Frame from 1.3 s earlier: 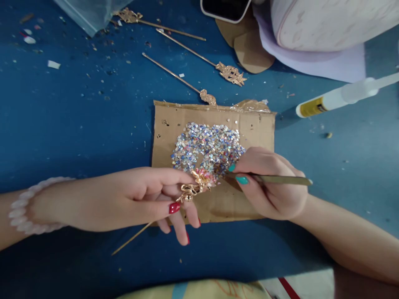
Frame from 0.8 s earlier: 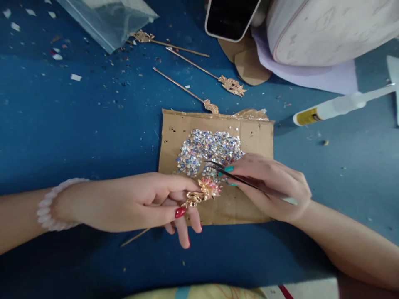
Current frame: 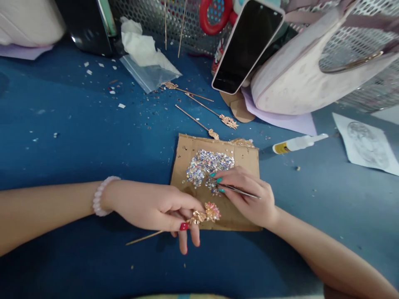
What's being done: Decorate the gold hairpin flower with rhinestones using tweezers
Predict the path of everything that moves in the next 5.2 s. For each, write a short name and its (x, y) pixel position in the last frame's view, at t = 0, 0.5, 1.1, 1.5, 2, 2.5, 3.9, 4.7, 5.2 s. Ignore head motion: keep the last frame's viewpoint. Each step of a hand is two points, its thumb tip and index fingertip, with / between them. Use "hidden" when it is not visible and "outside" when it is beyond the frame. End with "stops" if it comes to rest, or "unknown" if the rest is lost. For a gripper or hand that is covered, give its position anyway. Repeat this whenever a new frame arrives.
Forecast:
metal tweezers: (234, 189) (229, 177) (230, 185) (230, 185) (231, 181) stops
left hand: (187, 241)/(204, 234) (186, 236)/(197, 232) (188, 240)/(206, 230) (190, 239)/(202, 231) (186, 236)/(205, 231) (190, 237)/(212, 230) (196, 235)/(211, 229) stops
right hand: (220, 183)/(213, 187) (217, 171)/(211, 176) (216, 180)/(213, 187) (216, 179)/(211, 187) (217, 174)/(212, 183) (220, 171)/(216, 177) (220, 172)/(212, 177) (216, 172)/(211, 179) (216, 173)/(208, 179)

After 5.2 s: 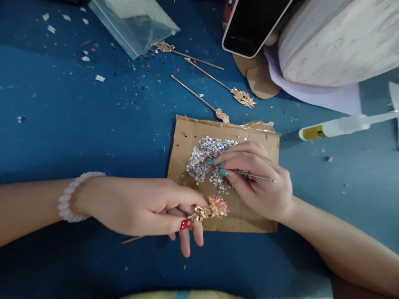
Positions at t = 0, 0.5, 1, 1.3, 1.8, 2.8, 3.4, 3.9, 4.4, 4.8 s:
gold hairpin with pink flower: (193, 217) (192, 216) (189, 215) (189, 215) (189, 213) (189, 209) stops
metal tweezers: (243, 173) (265, 163) (269, 134) (264, 136) (273, 130) (286, 171) (283, 180) (282, 181) (281, 172) (280, 176)
left hand: (197, 241)/(217, 232) (192, 238)/(216, 228) (193, 228)/(218, 222) (194, 227)/(219, 218) (197, 225)/(213, 216) (195, 216)/(212, 206) (195, 215)/(211, 204) (197, 218)/(212, 208) (195, 216)/(209, 207) (193, 214)/(215, 203)
right hand: (223, 164)/(213, 173) (237, 154)/(231, 163) (251, 133)/(245, 134) (251, 132)/(245, 135) (253, 129)/(250, 130) (264, 163)/(261, 168) (262, 171)/(256, 180) (258, 172)/(255, 180) (259, 163)/(254, 168) (257, 166)/(253, 173)

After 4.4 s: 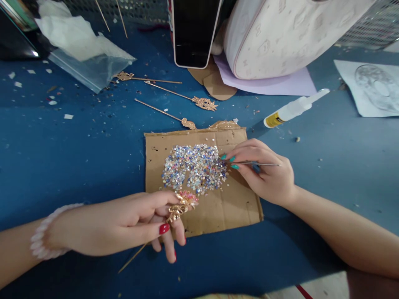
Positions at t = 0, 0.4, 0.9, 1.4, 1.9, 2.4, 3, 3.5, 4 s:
left hand: (175, 224)/(194, 212) (171, 223)/(197, 207) (172, 224)/(198, 205) (171, 222)/(198, 204) (173, 225)/(197, 204) (175, 227)/(198, 207) (170, 222)/(193, 211) (170, 222)/(193, 212) (169, 223)/(192, 208)

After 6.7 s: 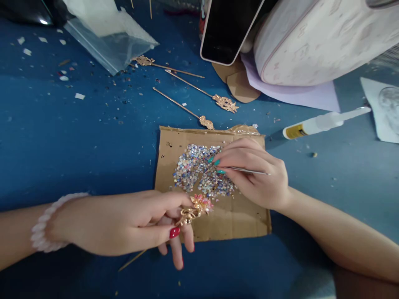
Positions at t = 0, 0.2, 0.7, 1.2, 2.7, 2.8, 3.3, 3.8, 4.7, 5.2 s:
gold hairpin with pink flower: (181, 222) (181, 221) (182, 222) (182, 222) (175, 232) (174, 230) (175, 228) (177, 216) (180, 204) (180, 204)
metal tweezers: (241, 169) (240, 171) (242, 166) (245, 163) (240, 205) (241, 207) (248, 205) (257, 207) (268, 221) (264, 217)
left hand: (195, 237)/(217, 212) (192, 238)/(217, 213) (193, 239)/(213, 223) (193, 240)/(210, 229) (176, 239)/(206, 232) (177, 238)/(202, 232) (182, 236)/(205, 221) (183, 224)/(206, 198) (193, 218)/(212, 199) (190, 212)/(213, 198)
right hand: (218, 162)/(214, 171) (217, 164)/(213, 174) (222, 160)/(212, 169) (223, 159)/(214, 167) (215, 198)/(214, 202) (218, 195)/(215, 206) (219, 198)/(217, 203) (227, 200)/(225, 212) (231, 206)/(225, 216) (231, 205)/(224, 213)

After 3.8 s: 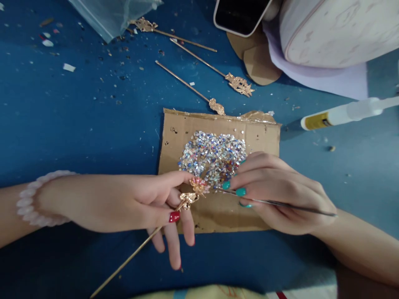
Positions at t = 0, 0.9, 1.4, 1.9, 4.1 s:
gold hairpin with pink flower: (181, 206) (185, 194) stops
metal tweezers: (272, 203) (284, 218) (279, 214) (281, 215) hidden
left hand: (188, 215)/(211, 189) (199, 210)/(219, 191) (196, 205)/(220, 190) (192, 200)/(217, 190) (196, 202)/(221, 188)

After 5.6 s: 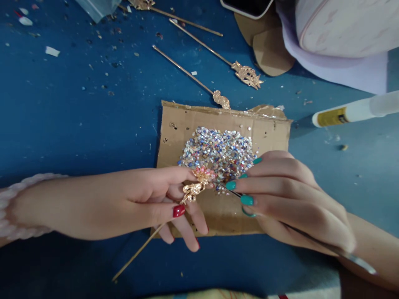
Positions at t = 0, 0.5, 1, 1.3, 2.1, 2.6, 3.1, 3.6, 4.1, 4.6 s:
gold hairpin with pink flower: (185, 199) (184, 198) (180, 200) (181, 204) (173, 214) (172, 215) (169, 222) stops
metal tweezers: (295, 230) (309, 225) (306, 188) (296, 184) (282, 186) (275, 188) (270, 196) (265, 197) (264, 199) (271, 190)
left hand: (199, 211)/(219, 200) (197, 212)/(219, 196) (199, 214)/(211, 195) (188, 215)/(207, 202) (183, 236)/(203, 209) (184, 240)/(211, 220) (173, 245)/(193, 254) (174, 243)/(194, 259) (174, 244)/(187, 250) (171, 245)/(185, 247)
right hand: (248, 207)/(235, 210) (252, 199)/(250, 211) (261, 183)/(256, 191) (250, 177)/(249, 186) (241, 181)/(242, 189) (235, 182)/(236, 190) (233, 186)/(232, 195) (230, 188)/(227, 195) (230, 189)/(228, 194) (238, 177)/(235, 187)

